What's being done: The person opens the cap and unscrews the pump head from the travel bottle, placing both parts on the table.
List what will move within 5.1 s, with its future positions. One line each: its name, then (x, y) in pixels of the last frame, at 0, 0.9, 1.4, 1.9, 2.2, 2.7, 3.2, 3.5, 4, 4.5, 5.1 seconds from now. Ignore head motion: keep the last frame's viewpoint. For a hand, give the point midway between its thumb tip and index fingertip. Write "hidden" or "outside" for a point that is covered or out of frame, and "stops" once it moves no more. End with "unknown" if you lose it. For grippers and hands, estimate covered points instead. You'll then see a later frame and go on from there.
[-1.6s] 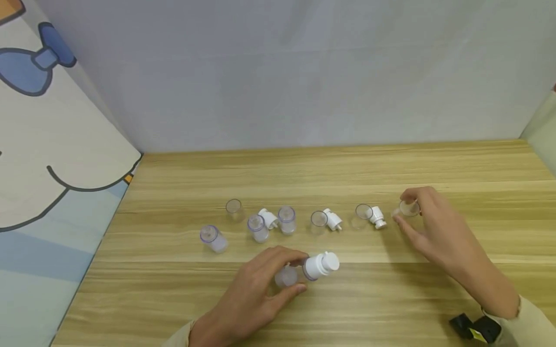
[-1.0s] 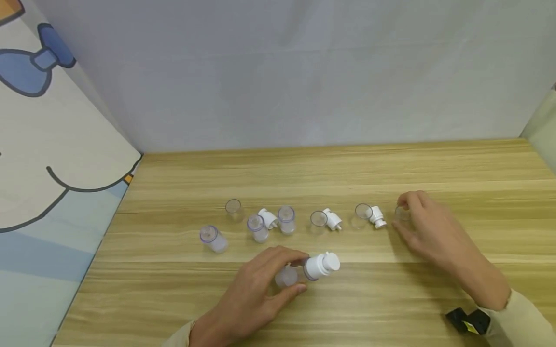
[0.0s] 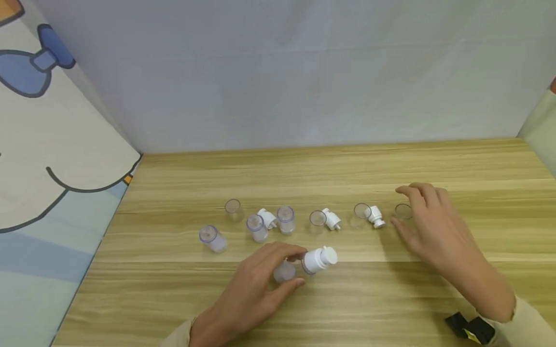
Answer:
clear travel bottle body: (294, 269) (298, 266) (300, 272) (303, 269) (306, 269) (305, 269) (300, 272) (300, 270) (302, 269) (305, 273) (304, 278)
white pump head: (321, 259) (324, 254) (329, 260) (334, 265) (334, 266) (331, 266) (326, 265) (325, 261) (332, 261) (329, 269) (328, 279)
left hand: (300, 262) (305, 260) (307, 265) (308, 261) (307, 264) (309, 263) (309, 266) (309, 262) (315, 262) (315, 267) (313, 274)
right hand: (385, 204) (349, 231) (325, 252) (318, 262) (320, 265) (319, 265) (315, 263) (318, 253) (320, 254) (314, 269) (313, 278)

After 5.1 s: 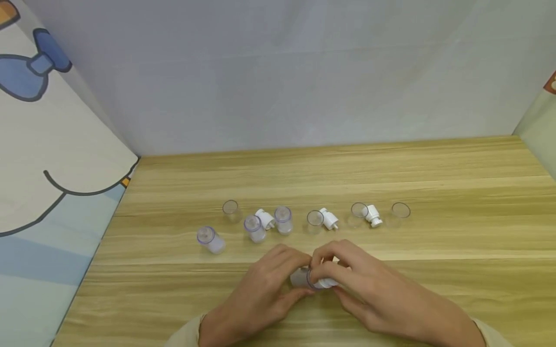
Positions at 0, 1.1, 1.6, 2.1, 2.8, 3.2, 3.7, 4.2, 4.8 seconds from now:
white pump head: (325, 279) (321, 272) (317, 275) (327, 274) (328, 273) (338, 263) (344, 246) (340, 237) (336, 238)
left hand: (311, 273) (306, 267) (304, 270) (311, 273) (308, 270) (305, 268) (303, 269) stops
right hand: (310, 277) (313, 271) (314, 271) (309, 269) (316, 271) (322, 260) (329, 246) (326, 237) (327, 238)

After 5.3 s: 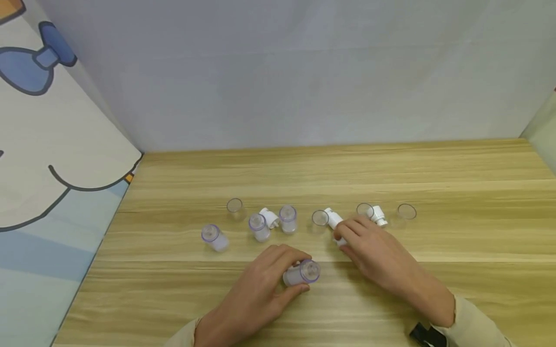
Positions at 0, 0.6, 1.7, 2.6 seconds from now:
clear travel bottle body: (301, 274) (301, 273) (324, 260) (346, 249)
left hand: (305, 267) (306, 267) (324, 255) (345, 244)
right hand: (332, 239) (333, 236) (358, 243) (368, 248)

